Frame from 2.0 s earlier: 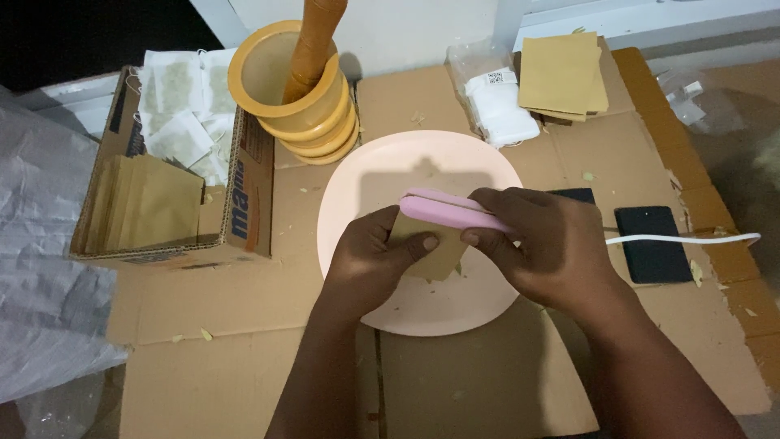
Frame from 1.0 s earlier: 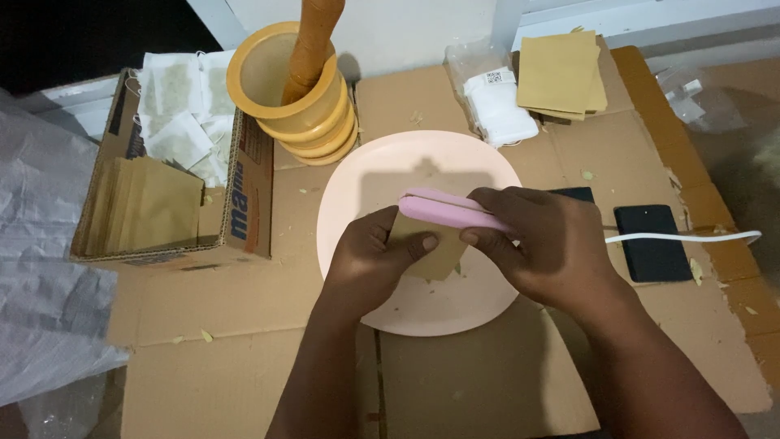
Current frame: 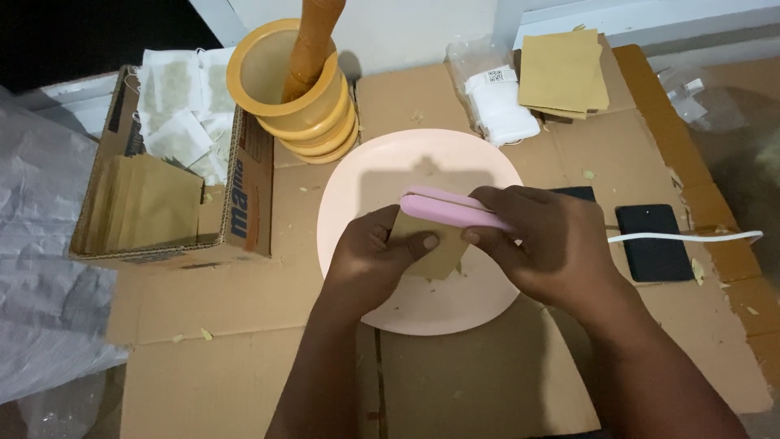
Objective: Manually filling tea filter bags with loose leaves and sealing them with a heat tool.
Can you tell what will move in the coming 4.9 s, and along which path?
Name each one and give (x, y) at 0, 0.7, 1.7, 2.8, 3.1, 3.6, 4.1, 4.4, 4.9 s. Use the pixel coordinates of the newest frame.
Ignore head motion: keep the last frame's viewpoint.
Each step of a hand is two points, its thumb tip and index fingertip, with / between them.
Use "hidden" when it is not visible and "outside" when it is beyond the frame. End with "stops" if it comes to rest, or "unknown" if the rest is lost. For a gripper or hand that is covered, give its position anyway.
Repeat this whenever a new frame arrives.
pink heat sealing iron: (485, 217) (486, 217) (486, 217) (486, 218) (487, 218) (486, 219) (486, 218) (487, 219) (564, 148)
brown paper pouch: (435, 246) (436, 247) (436, 247) (436, 248) (436, 247) (436, 248) (436, 247) (437, 247) (432, 230)
right hand: (469, 230)/(478, 200) (469, 230)/(478, 207) (470, 229)/(479, 205) (469, 231)/(476, 203) (469, 230)/(478, 199) (470, 231)/(478, 202) (470, 227)/(481, 210) (470, 231)/(478, 203) (557, 170)/(566, 119)

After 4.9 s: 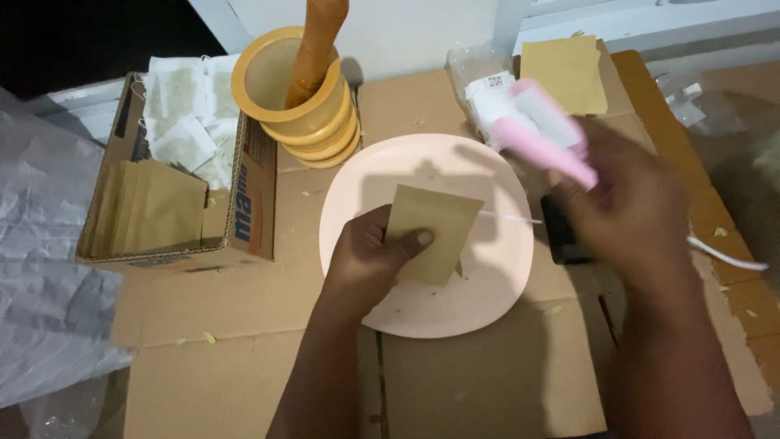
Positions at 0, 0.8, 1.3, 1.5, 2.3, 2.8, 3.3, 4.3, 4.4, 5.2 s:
pink heat sealing iron: (562, 152) (605, 162) (606, 164) (594, 167) (602, 153) (600, 165) stops
brown paper pouch: (433, 233) (418, 224) (416, 224) (417, 223) (421, 226) (422, 225) (424, 220) (429, 246) (428, 246) (139, 155)
white plastic spoon: (502, 217) (502, 217) (502, 217) (502, 217) (502, 217) (502, 217) hidden hidden hidden (395, 232)
left hand: (428, 232)/(437, 225) (412, 219)/(417, 203) (410, 220)/(414, 201) (410, 220)/(414, 198) (415, 220)/(419, 204) (413, 219)/(418, 204) (416, 211)/(416, 203) (424, 201)/(450, 185) (422, 202)/(453, 188) (45, 217)/(25, 205)
right hand: (555, 173)/(564, 123) (606, 186)/(614, 164) (616, 194)/(638, 189) (605, 190)/(615, 172) (613, 181)/(629, 162) (605, 186)/(616, 160) (457, 213)/(447, 203) (456, 235)/(450, 241) (454, 237)/(451, 241) (455, 222)/(450, 212)

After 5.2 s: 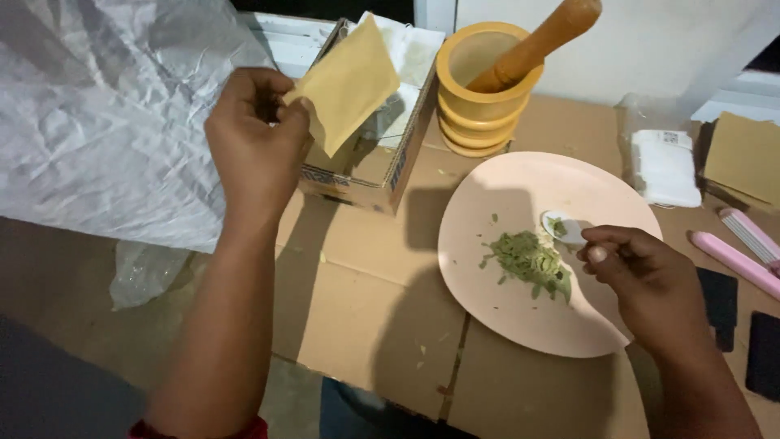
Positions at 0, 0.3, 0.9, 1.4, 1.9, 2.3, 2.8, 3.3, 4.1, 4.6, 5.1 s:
brown paper pouch: (345, 85) (323, 105) (327, 128) (331, 127) (333, 126) (344, 141) stops
white tea filter bag: (361, 91) (361, 91) (361, 91) (361, 91) (361, 91) (361, 91) (370, 92) (369, 90) (373, 16) (576, 213) (604, 227)
left hand: (295, 107)/(290, 92) (284, 134)/(284, 131) (298, 156)/(299, 151) (303, 158)/(307, 153) (312, 147)/(306, 142) (339, 85)/(357, 77) (337, 90)/(352, 86) (344, 90)/(357, 83) (365, 3)/outside (564, 202)/(552, 202) (588, 208)/(585, 198)
right hand: (593, 250)/(587, 238) (586, 249)/(580, 237) (587, 255)/(581, 242) (587, 256)/(582, 243) (589, 256)/(583, 244) (596, 255)/(590, 243) (610, 259)/(605, 245) (612, 258)/(608, 243) (616, 250)/(611, 240) (624, 241)/(643, 212) (633, 230)/(632, 223)

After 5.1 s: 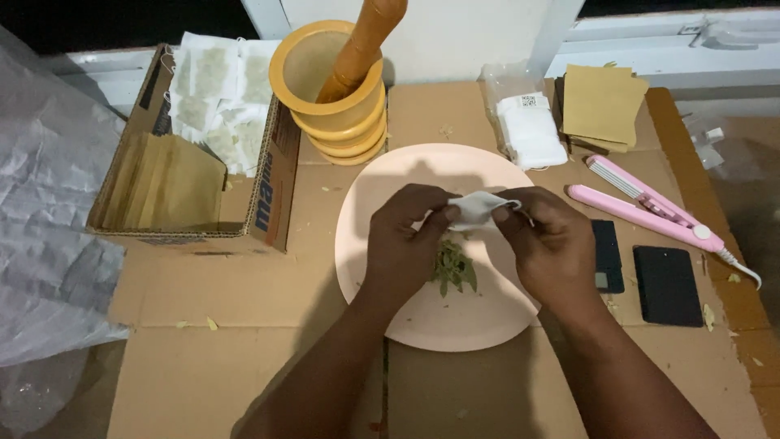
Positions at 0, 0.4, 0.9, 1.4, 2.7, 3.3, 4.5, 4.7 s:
white tea filter bag: (475, 210) (476, 209) (478, 212) (478, 222) (476, 231) (480, 233) (475, 236) (472, 235)
left hand: (453, 197)/(451, 186) (458, 202)/(460, 190) (462, 209)/(460, 198) (467, 217)/(468, 209) (468, 219)/(463, 211) (465, 220)/(464, 214) (457, 229)/(453, 219) (455, 229)/(453, 221)
right hand: (498, 208)/(495, 202) (493, 208)/(493, 212) (500, 210)/(498, 210) (492, 217)/(492, 206) (500, 219)/(501, 199) (523, 207)/(519, 196) (642, 295)/(626, 288) (674, 295)/(658, 275)

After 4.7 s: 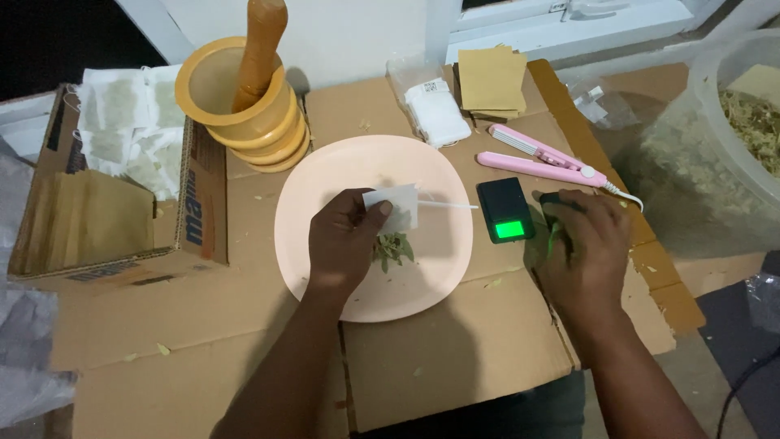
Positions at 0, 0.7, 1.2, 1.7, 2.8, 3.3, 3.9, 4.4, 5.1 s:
white tea filter bag: (394, 209) (406, 214) (468, 189) (514, 188) (505, 191) stops
left hand: (378, 207)/(377, 201) (398, 209)/(398, 202) (381, 199)/(380, 190) (349, 193)/(348, 179) stops
right hand: (561, 222)/(547, 208) (424, 210)/(424, 192) (487, 175)/(486, 161) (539, 171)/(540, 154) (534, 176)/(537, 160) (564, 162)/(564, 152) (567, 160)/(567, 150) (566, 161)/(567, 151) (520, 163)/(513, 154)

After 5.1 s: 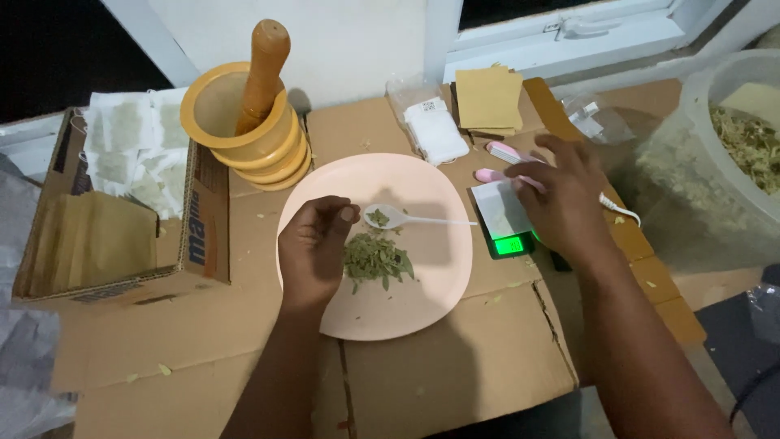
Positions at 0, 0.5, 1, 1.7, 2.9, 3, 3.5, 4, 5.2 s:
white plastic spoon: (412, 219) (412, 219) (412, 219) hidden (408, 191) (405, 180) (392, 202) (397, 197) (397, 205)
white tea filter bag: (501, 209) (501, 212) (508, 202) (373, 231) (320, 212) (328, 215) (350, 223) (347, 218) (356, 210)
left hand: (347, 211)/(348, 200) (343, 210)/(346, 202) (349, 212)/(350, 205) (378, 224)/(369, 208) (296, 201)/(306, 197) (306, 207)/(314, 206) (331, 216)/(340, 216) (338, 238)/(324, 184) (331, 213)/(336, 197)
right hand: (518, 180)/(511, 172) (492, 189)/(477, 190) (516, 174)/(506, 171) (381, 204)/(372, 200) (424, 194)/(416, 184) (424, 184)/(423, 174) (406, 197)/(403, 194) (426, 200)/(416, 195) (412, 211)/(403, 199)

